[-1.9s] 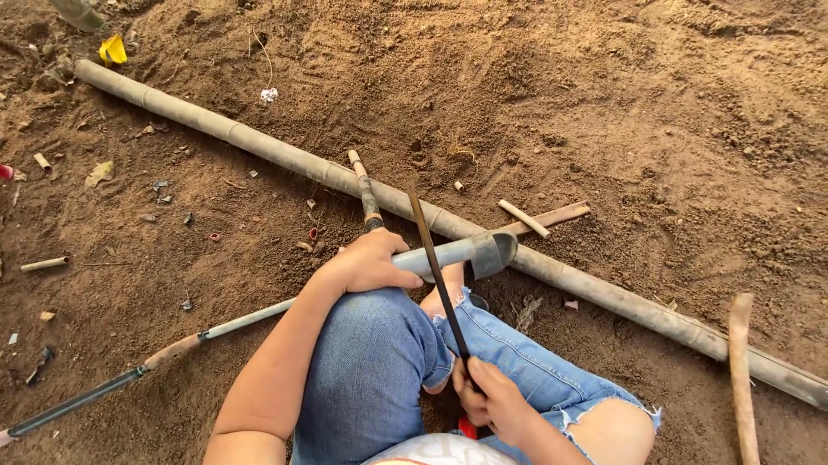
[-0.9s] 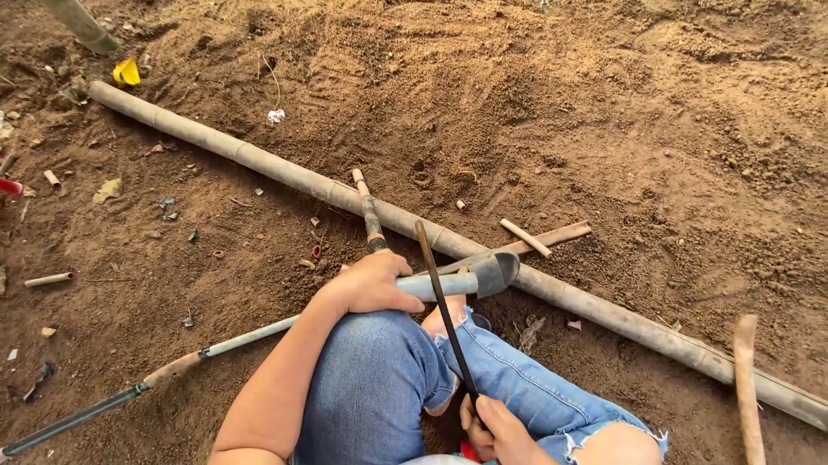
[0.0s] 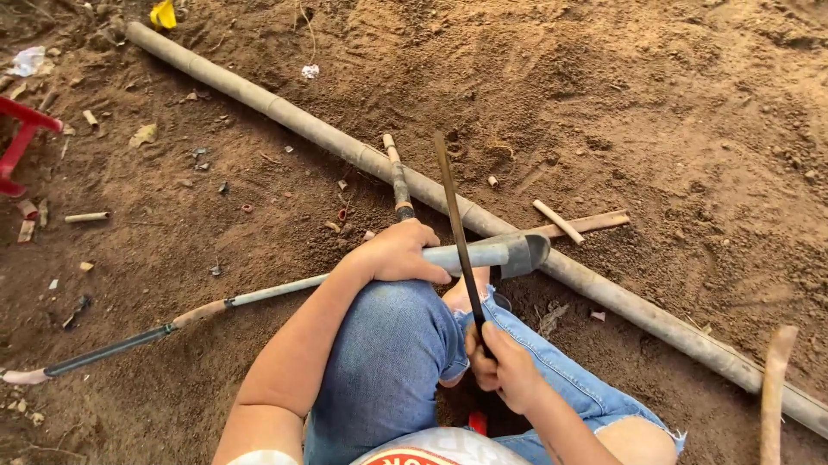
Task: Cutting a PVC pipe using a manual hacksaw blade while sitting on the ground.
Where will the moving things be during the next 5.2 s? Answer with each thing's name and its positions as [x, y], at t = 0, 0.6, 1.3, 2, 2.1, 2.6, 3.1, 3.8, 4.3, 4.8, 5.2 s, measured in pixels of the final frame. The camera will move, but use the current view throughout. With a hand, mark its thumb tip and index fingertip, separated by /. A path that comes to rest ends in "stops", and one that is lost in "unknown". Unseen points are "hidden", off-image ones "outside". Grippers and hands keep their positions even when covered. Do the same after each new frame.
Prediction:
grey PVC pipe with elbow and taped extension: [445, 258] [444, 255] [446, 258] [448, 255] [446, 254] [443, 251] [441, 247] [439, 247] [478, 257] [504, 265] [510, 285]
hacksaw blade with black taped grip: [461, 239] [456, 246] [463, 280] [470, 286] [465, 272] [468, 281] [473, 295] [463, 291] [507, 304] [546, 327] [561, 310]
left hand: [442, 280]/[431, 253] [440, 277]/[430, 251] [440, 281]/[431, 251] [443, 279]/[432, 251] [442, 277]/[431, 251] [442, 275]/[431, 251] [441, 273]/[431, 250] [436, 272]/[430, 252] [467, 278]/[469, 257] [483, 282]/[488, 264] [489, 308]/[494, 282]
right hand: [491, 325]/[471, 352] [490, 330]/[474, 359] [497, 365]/[477, 391] [505, 371]/[484, 398] [495, 351]/[473, 377] [503, 366]/[480, 394] [510, 378]/[488, 406] [480, 387]/[472, 386] [519, 411]/[527, 387] [533, 453]/[549, 413] outside/[567, 425]

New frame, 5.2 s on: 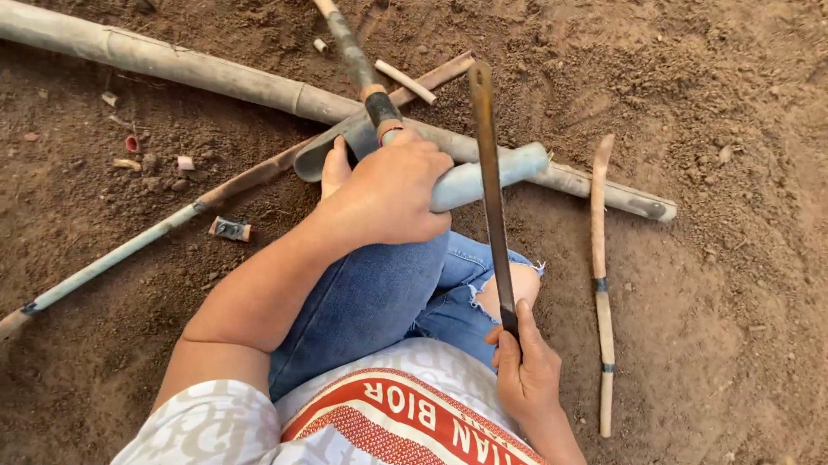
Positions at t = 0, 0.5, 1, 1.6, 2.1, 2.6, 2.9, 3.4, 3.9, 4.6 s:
grey PVC pipe with elbow and taped extension: [455, 187] [447, 185] [449, 182] [445, 181] [442, 175] [432, 167] [428, 167] [425, 169] [401, 163] [402, 162]
hacksaw blade with black taped grip: [493, 196] [484, 194] [472, 123] [468, 113] [464, 119] [461, 170] [461, 181] [477, 176] [422, 175] [423, 184]
left hand: [439, 218]/[435, 187] [448, 216]/[432, 182] [455, 212]/[433, 183] [452, 212]/[429, 180] [448, 206]/[427, 173] [442, 196]/[427, 175] [438, 200]/[418, 175] [435, 202]/[417, 175] [415, 196]/[404, 170] [416, 195]/[405, 169]
right hand: [505, 338]/[520, 299] [504, 336]/[513, 297] [495, 291]/[506, 243] [481, 268]/[496, 217] [481, 274]/[496, 223] [483, 314]/[502, 271] [488, 321]/[509, 271] [477, 314]/[501, 265] [470, 306]/[456, 269] [474, 291]/[435, 293]

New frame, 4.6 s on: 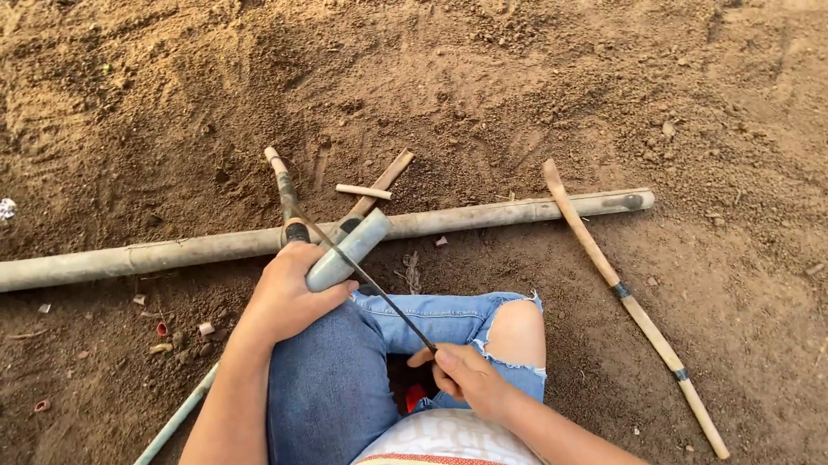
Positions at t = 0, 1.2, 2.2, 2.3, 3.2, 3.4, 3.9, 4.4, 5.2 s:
grey PVC pipe with elbow and taped extension: [327, 269] [341, 269] [346, 272] [342, 274] [338, 273] [320, 271] [314, 271] [310, 273] [327, 281]
hacksaw blade with black taped grip: [362, 275] [397, 278] [352, 227] [362, 241] [372, 272] [346, 270] [325, 255] [349, 281] [372, 285]
left hand: [348, 290]/[335, 273] [352, 294]/[336, 280] [350, 299]/[341, 275] [348, 299]/[336, 279] [344, 300]/[331, 286] [330, 295]/[320, 286] [328, 295]/[319, 285] [326, 296]/[318, 282] [338, 306]/[325, 291]
right hand: [441, 350]/[412, 366] [464, 357]/[446, 377] [424, 323]/[407, 349] [431, 333]/[416, 361] [430, 350]/[417, 373] [401, 330]/[391, 358] [390, 317]/[382, 351] [419, 347]/[407, 378] [432, 355]/[422, 383]

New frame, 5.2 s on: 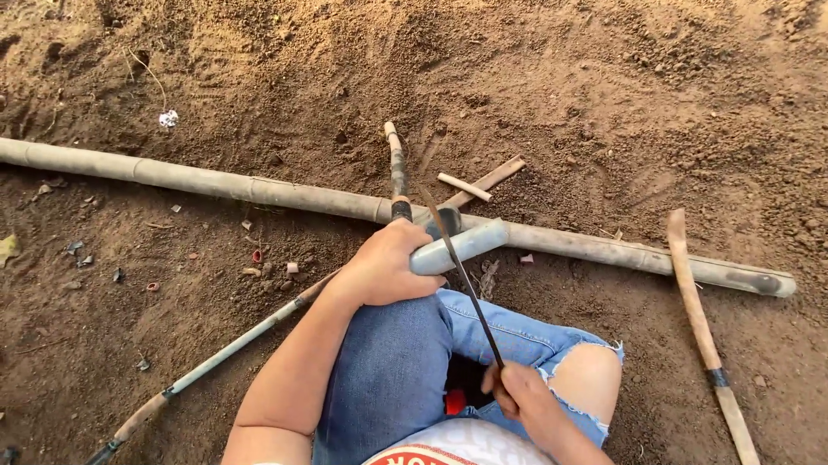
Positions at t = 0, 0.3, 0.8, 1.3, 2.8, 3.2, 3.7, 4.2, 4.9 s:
hacksaw blade with black taped grip: [463, 276] [452, 251] [453, 254] [462, 282] [459, 271] [447, 235] [448, 241] [455, 268] [452, 259]
right hand: [504, 366]/[485, 389] [490, 343]/[471, 367] [492, 349]/[472, 373] [497, 367]/[479, 387] [498, 357]/[477, 382] [484, 331]/[465, 357] [484, 341]/[464, 363] [487, 352]/[469, 375] [483, 343]/[467, 365]

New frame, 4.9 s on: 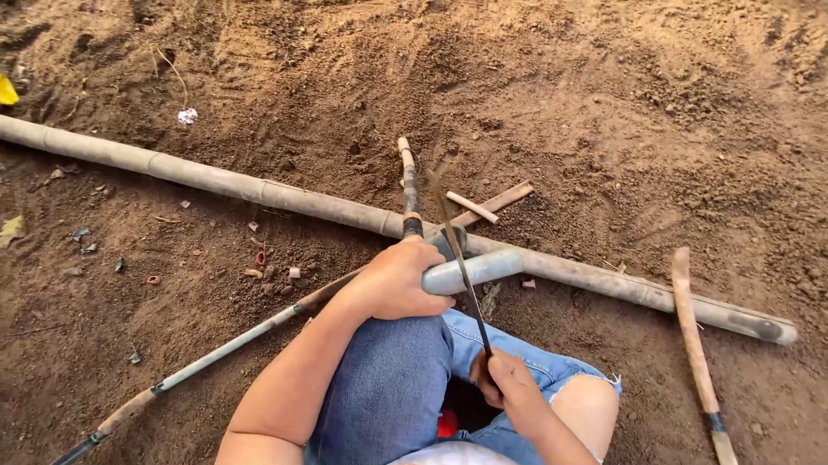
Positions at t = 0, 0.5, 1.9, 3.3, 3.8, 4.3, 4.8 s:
hacksaw blade with black taped grip: [463, 271] [458, 268] [473, 315] [453, 276] [448, 258] [466, 303] [464, 303]
right hand: [492, 358]/[474, 380] [488, 356]/[471, 377] [500, 386]/[481, 410] [494, 380]/[471, 388] [494, 363]/[472, 376] [500, 387]/[479, 402] [506, 395]/[484, 411]

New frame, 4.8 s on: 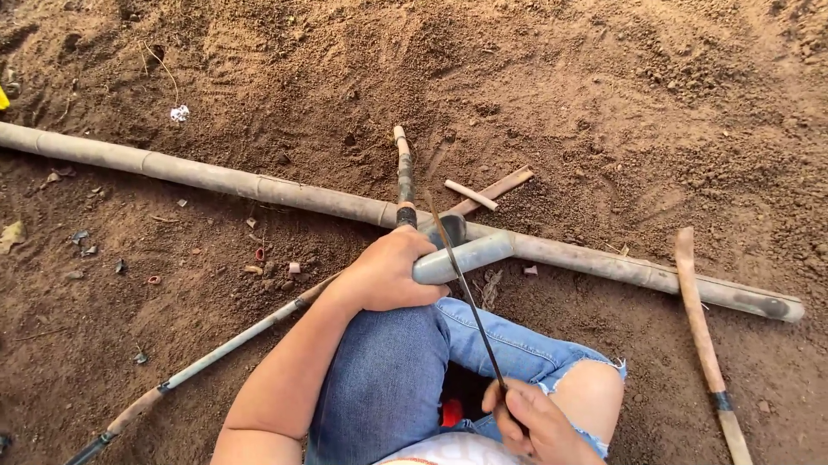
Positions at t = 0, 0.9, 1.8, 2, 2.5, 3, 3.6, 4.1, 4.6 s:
hacksaw blade with black taped grip: [468, 297] [449, 266] [459, 262] [455, 256] [457, 262] [457, 270] [457, 263] [456, 260] [450, 245]
right hand: [511, 390]/[488, 406] [498, 377]/[477, 394] [498, 362]/[475, 379] [498, 357]/[477, 375] [497, 360]/[475, 379] [492, 353]/[472, 375] [498, 366]/[476, 385] [496, 355]/[473, 376] [489, 338]/[468, 362]

